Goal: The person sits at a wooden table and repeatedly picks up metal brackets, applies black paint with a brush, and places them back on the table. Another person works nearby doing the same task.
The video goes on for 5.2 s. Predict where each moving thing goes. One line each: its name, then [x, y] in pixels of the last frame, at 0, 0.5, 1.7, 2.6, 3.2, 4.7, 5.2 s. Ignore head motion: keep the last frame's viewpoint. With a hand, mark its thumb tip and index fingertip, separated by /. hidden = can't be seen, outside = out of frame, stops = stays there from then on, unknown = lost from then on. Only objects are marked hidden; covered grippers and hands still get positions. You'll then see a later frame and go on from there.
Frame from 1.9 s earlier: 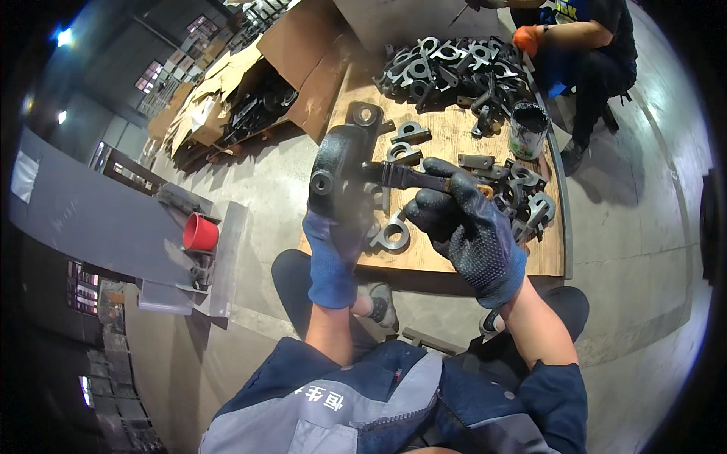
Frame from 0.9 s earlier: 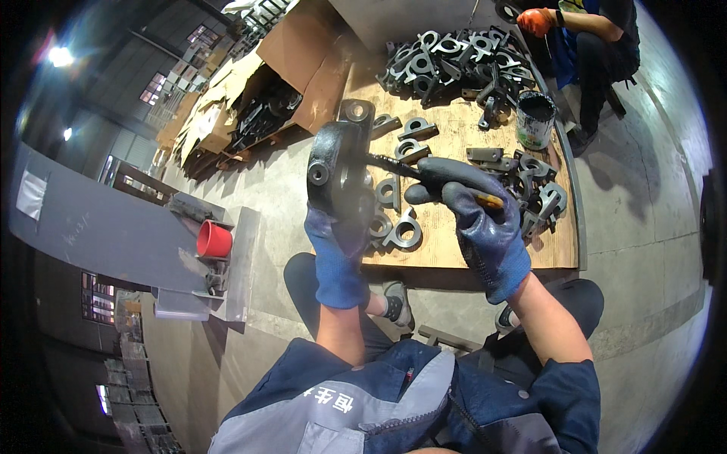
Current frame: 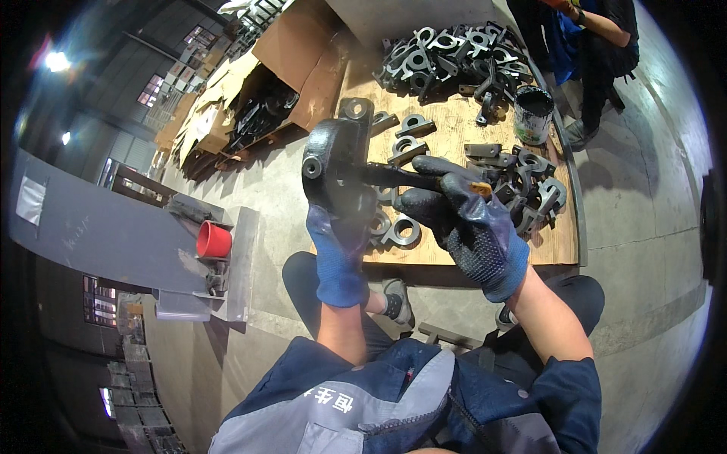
paint brush with yellow handle: [418, 180] [417, 172] [415, 185] [465, 149] [466, 143] [504, 107] [514, 114]
metal bearing bracket: [337, 161] [343, 161] [350, 166] [450, 228] [451, 218] [377, 198] hidden
left hand: [368, 190]/[351, 172] [374, 189]/[361, 173] [378, 197]/[363, 175] [414, 219]/[420, 210] [430, 253]/[418, 232] [420, 189]/[399, 177] [431, 193]/[431, 191]
right hand: [441, 206]/[432, 161] [457, 174]/[419, 163] [463, 185]/[429, 169] [502, 162]/[481, 152] [505, 156]/[485, 144] [547, 128]/[526, 114] [551, 128]/[528, 114]

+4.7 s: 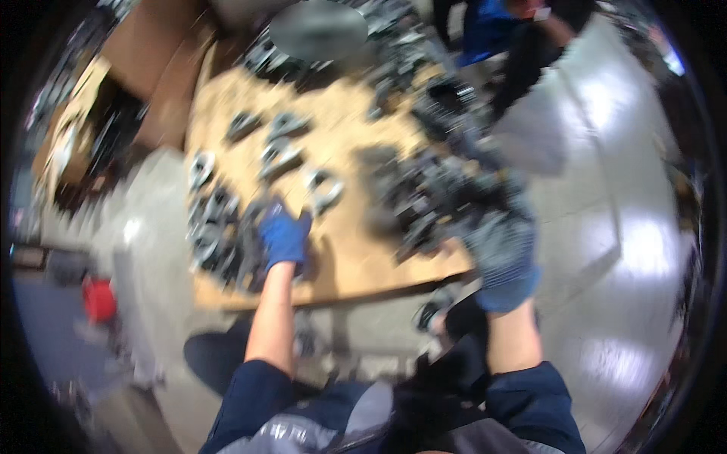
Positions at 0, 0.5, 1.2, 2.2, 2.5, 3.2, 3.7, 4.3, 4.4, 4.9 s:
paint brush with yellow handle: [454, 138] [470, 152] [465, 233] [396, 341] [388, 332] [376, 306] [380, 296] [385, 301] [384, 299] [371, 291]
metal bearing bracket: [323, 188] [315, 188] [249, 287] [281, 371] [276, 353] [273, 350] [270, 340] [275, 337] [276, 337] [277, 343]
left hand: [306, 210]/[278, 197] [317, 204]/[316, 201] [268, 295]/[278, 280] [305, 343]/[308, 320] [302, 332]/[302, 309] [298, 326]/[291, 291] [296, 322]/[284, 283] [301, 320]/[289, 279] [309, 322]/[290, 280] [310, 323]/[302, 282]
right hand: [516, 179]/[488, 155] [520, 177]/[484, 149] [544, 250]/[501, 205] [443, 332]/[400, 311] [420, 325]/[394, 298] [418, 305]/[386, 280] [424, 301]/[389, 272] [428, 298]/[384, 274] [424, 301]/[378, 274] [415, 293]/[370, 262]

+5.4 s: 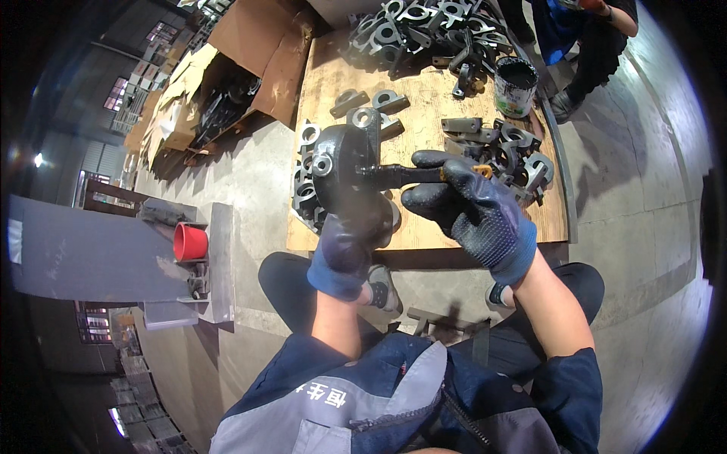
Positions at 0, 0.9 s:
right hand: [449, 185]/[427, 161] [462, 163]/[425, 155]

